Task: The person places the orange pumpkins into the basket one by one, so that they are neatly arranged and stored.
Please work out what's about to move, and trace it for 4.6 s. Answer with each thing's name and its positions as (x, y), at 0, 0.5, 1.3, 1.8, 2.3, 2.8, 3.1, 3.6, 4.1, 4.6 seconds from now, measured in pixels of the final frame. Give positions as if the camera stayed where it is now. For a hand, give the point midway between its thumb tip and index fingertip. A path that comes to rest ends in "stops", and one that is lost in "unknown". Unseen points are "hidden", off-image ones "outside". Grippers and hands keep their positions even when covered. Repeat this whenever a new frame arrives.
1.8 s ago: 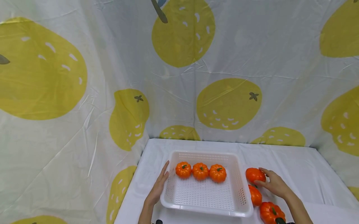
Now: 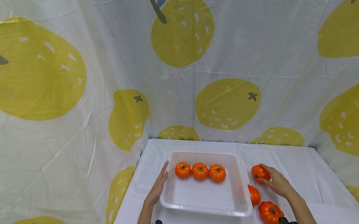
orange pumpkin: (260, 174) (260, 175) (263, 174) (266, 176) (266, 177) (264, 173) (262, 167) (254, 158) (239, 155) (224, 158)
right hand: (264, 174) (264, 174) (270, 174) (273, 178) (272, 177) (271, 172) (269, 166) (261, 158) (245, 155) (230, 156)

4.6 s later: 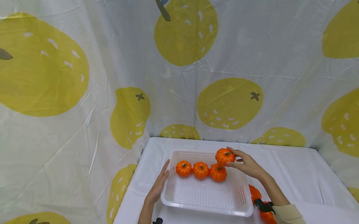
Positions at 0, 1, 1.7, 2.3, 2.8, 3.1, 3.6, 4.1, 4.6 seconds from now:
orange pumpkin: (225, 157) (202, 165) (190, 173) (186, 183) (184, 188) (184, 189) (181, 191) stops
right hand: (231, 156) (206, 164) (195, 171) (191, 182) (189, 186) (188, 188) (186, 190) (187, 187) (200, 175)

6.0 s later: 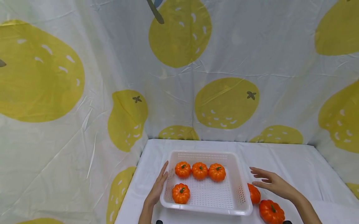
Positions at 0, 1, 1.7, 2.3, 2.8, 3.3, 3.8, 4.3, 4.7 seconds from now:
orange pumpkin: (254, 194) (253, 193) (257, 187) (260, 187) (259, 187) (259, 187) (261, 186) (263, 183) (264, 184)
right hand: (256, 177) (254, 188) (259, 185) (264, 182) (262, 181) (264, 185) (267, 184) (269, 182) (271, 181)

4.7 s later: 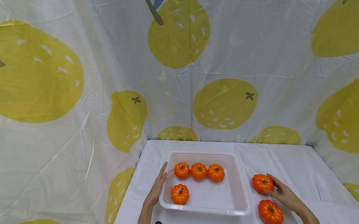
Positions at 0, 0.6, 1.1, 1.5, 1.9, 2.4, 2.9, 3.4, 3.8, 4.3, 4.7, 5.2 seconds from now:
orange pumpkin: (263, 184) (258, 180) (257, 167) (245, 156) (229, 157) (216, 170) (208, 176) (202, 181) (201, 188) (201, 191) stops
right hand: (270, 182) (264, 177) (263, 165) (252, 155) (235, 155) (220, 168) (212, 174) (206, 179) (204, 185) (203, 188) stops

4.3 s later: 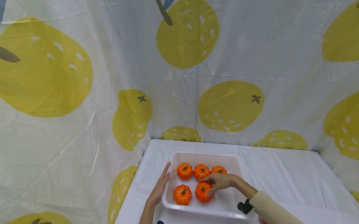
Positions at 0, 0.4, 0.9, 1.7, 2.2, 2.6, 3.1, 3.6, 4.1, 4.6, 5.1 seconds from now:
orange pumpkin: (264, 222) (264, 222) (264, 222) (264, 222) (264, 222) (264, 222) (264, 222) (288, 221) (281, 211) (277, 205) (269, 199)
right hand: (206, 190) (205, 190) (207, 191) (222, 175) (252, 167) (272, 185) (278, 207) (278, 213) (275, 204) (277, 202) (271, 198)

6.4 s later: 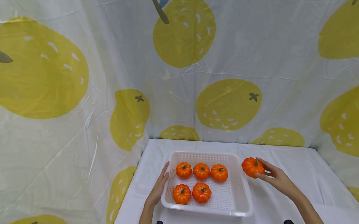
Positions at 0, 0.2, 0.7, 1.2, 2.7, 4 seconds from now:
orange pumpkin: (253, 167) (249, 166) (240, 167) (228, 174) (220, 189) (220, 193)
right hand: (261, 167) (257, 165) (247, 166) (234, 172) (225, 188) (225, 191)

